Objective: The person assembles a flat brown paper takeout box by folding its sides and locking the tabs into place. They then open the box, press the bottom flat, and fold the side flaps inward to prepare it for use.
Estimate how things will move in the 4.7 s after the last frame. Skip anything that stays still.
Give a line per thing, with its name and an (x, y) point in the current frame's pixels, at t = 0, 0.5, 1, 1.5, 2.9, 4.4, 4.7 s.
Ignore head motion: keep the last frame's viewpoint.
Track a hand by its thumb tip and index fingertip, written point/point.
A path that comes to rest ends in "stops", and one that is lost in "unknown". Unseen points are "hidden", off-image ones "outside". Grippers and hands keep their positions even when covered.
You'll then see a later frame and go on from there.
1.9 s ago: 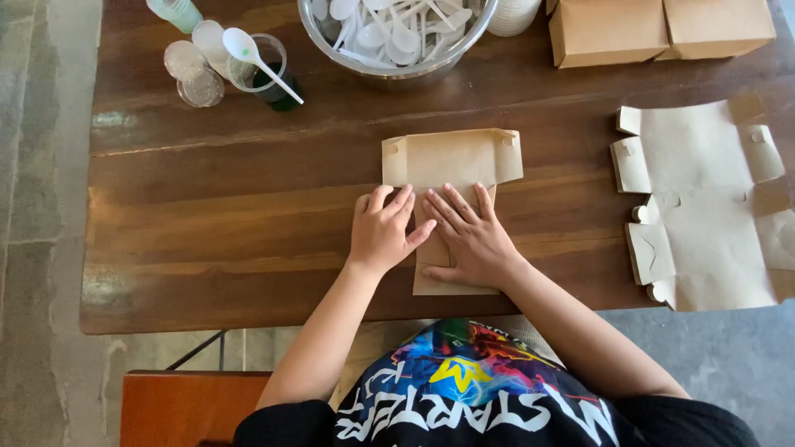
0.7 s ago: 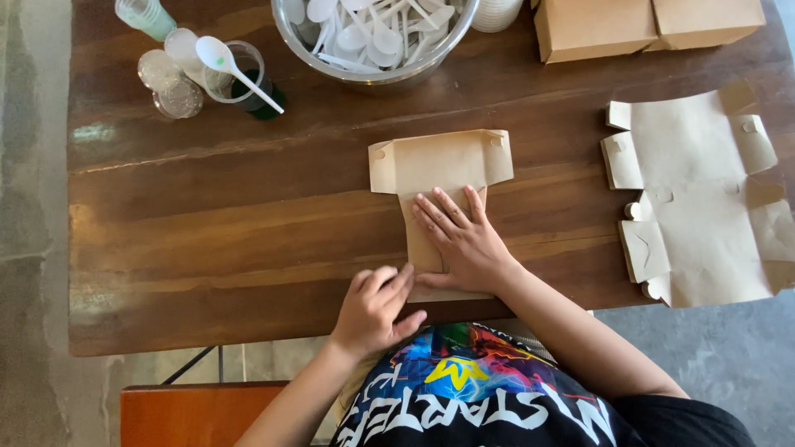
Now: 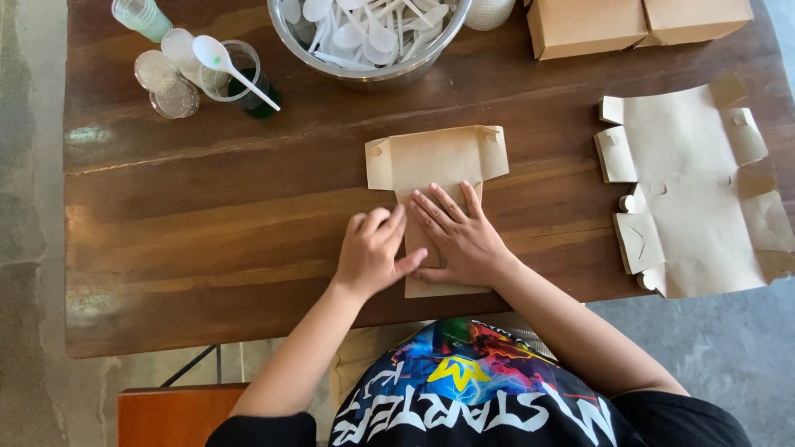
left hand: (425, 250)/(407, 216) (426, 312)/(409, 274) (433, 239)/(401, 199) (425, 335)/(410, 290) (423, 257)/(415, 210) outside (152, 426)/(131, 438)
right hand: (418, 276)/(410, 204) (417, 277)/(411, 203) (419, 277)/(411, 203) (414, 279)/(409, 204) (400, 289)/(412, 204) stops

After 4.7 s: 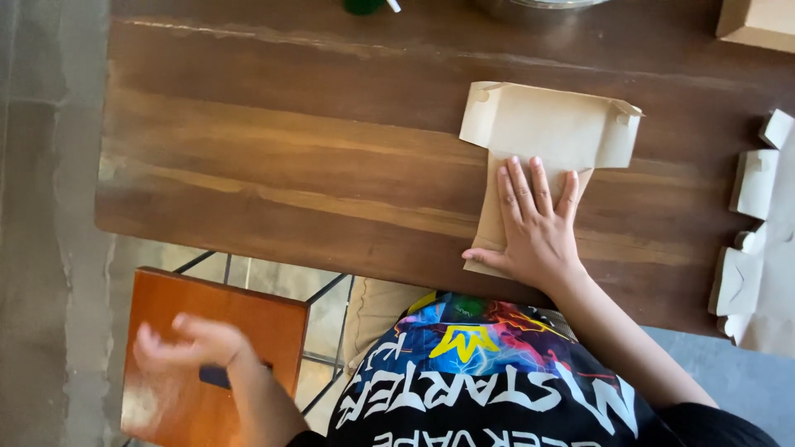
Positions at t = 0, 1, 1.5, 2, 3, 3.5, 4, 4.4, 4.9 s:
brown paper takeout box: (540, 178) (543, 181) (540, 179) (542, 180) (549, 181) (552, 179) (549, 169) (552, 163) (572, 171)
left hand: (178, 322)/(155, 327) (483, 272)/(487, 223) (488, 232)/(498, 196) (470, 284)/(503, 231) (500, 276)/(540, 235) (519, 261)/(533, 231) (556, 221)/(570, 187) (567, 206)/(551, 190) (567, 219)/(573, 200)
right hand: (461, 257)/(502, 167) (488, 250)/(509, 176) (517, 243)/(545, 173) (551, 299)/(575, 250) (534, 279)/(541, 252) (552, 269)/(558, 247) (565, 240)/(572, 227) (573, 230)/(583, 239) (566, 254)/(561, 252)

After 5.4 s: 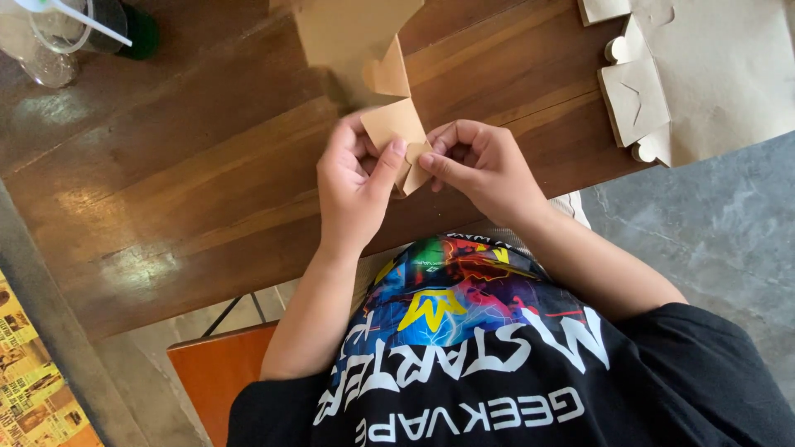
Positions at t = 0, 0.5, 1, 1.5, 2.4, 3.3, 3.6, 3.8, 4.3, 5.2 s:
brown paper takeout box: (376, 89) (389, 90) (405, 98) (401, 89) (371, 111) (376, 109) (351, 116) (323, 129) (297, 156) (326, 139)
left hand: (398, 136)/(391, 119) (399, 134)/(393, 159) (420, 138)/(405, 172) (419, 126)/(407, 164) (404, 133)/(412, 146) (403, 139)/(409, 134) (390, 143)/(397, 146) (378, 154)/(381, 161) (359, 214)/(360, 186) (282, 222)/(263, 208)
right hand: (423, 159)/(432, 162) (434, 164)/(446, 172) (442, 169)/(457, 178) (460, 140)/(467, 135) (469, 151)/(469, 124) (456, 136)/(452, 123) (423, 149)/(419, 136) (393, 160)/(387, 129) (388, 181)/(369, 107) (373, 144)/(357, 107)

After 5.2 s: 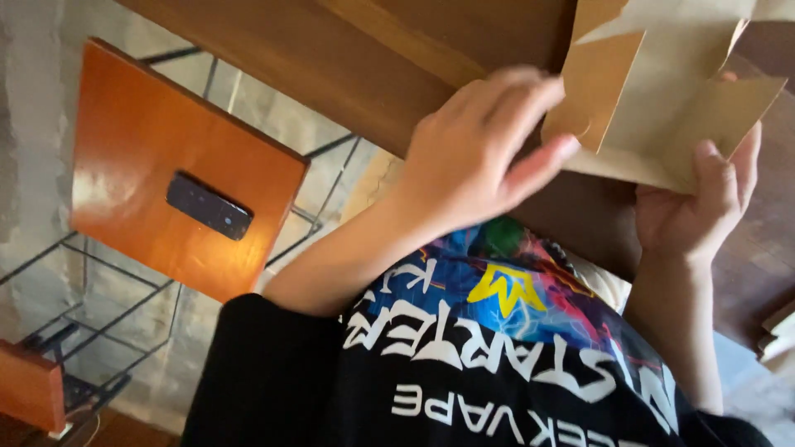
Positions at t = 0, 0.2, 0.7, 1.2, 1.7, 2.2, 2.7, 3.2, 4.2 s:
brown paper takeout box: (665, 81) (646, 92) (630, 82) (684, 59) (688, 34) (704, 13) outside outside outside
left hand: (570, 139)/(556, 91) (563, 401)/(600, 391) (578, 368)/(567, 381) (608, 399)/(593, 369) (562, 336)/(547, 277) (602, 91)/(668, 86) outside outside outside
right hand: (704, 149)/(726, 85) (696, 152)/(734, 89) (680, 146)/(714, 71) (710, 151)/(734, 98) (743, 122)/(763, 126) (603, 164)/(658, 150) outside outside outside

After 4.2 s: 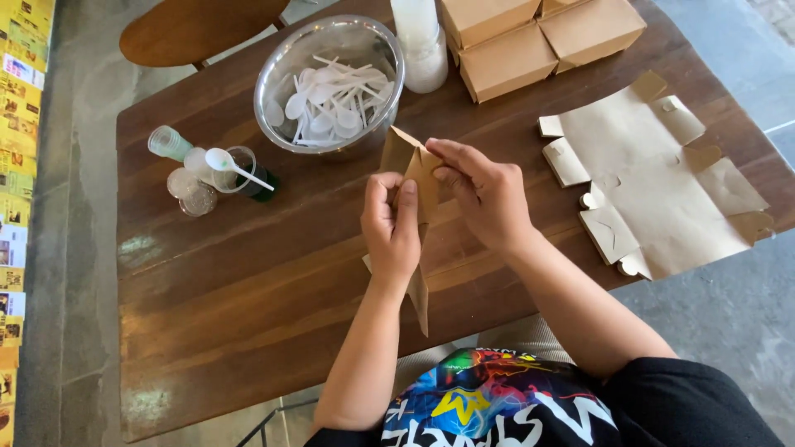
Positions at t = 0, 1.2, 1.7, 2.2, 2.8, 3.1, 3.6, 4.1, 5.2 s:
brown paper takeout box: (410, 205) (420, 220) (415, 225) (423, 230) (435, 240) (427, 238) (426, 228) (434, 219) (442, 199)
left hand: (406, 179)/(410, 189) (407, 274)/(407, 282) (390, 266)/(362, 240) (392, 246)/(376, 238) (375, 253)/(381, 251) (384, 260)/(369, 241) (409, 284)/(405, 288) (419, 276)/(415, 276) (419, 233)/(425, 233)
right hand: (433, 169)/(427, 139) (482, 250)/(481, 219) (458, 237)/(442, 218) (467, 242)/(466, 245) (438, 275)/(442, 278) (434, 274)/(441, 277) (432, 267)/(439, 264) (444, 262)/(450, 258) (456, 218)/(446, 235)

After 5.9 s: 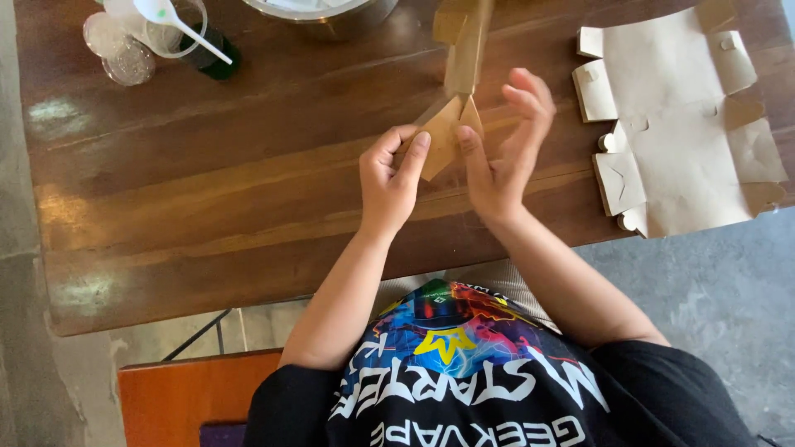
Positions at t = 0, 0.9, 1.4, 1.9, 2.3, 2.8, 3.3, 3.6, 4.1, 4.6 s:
brown paper takeout box: (455, 97) (439, 121) (435, 122) (420, 102) (457, 104) (436, 139) (370, 121) (363, 56) outside outside
left hand: (424, 137)/(429, 146) (432, 129)/(435, 122) (430, 126)/(435, 118) (454, 153)/(460, 146) (445, 194)/(438, 156) (395, 185)/(393, 134) (385, 167)/(353, 124) (394, 110)/(357, 55) outside (348, 8)/outside
right hand: (470, 123)/(506, 92) (473, 130)/(479, 86) (464, 132)/(468, 92) (475, 147)/(474, 97) (503, 110)/(485, 123) (466, 120)/(445, 157) (523, 113)/(520, 90) (430, 101)/(447, 2) outside/(400, 14) outside/(399, 16)

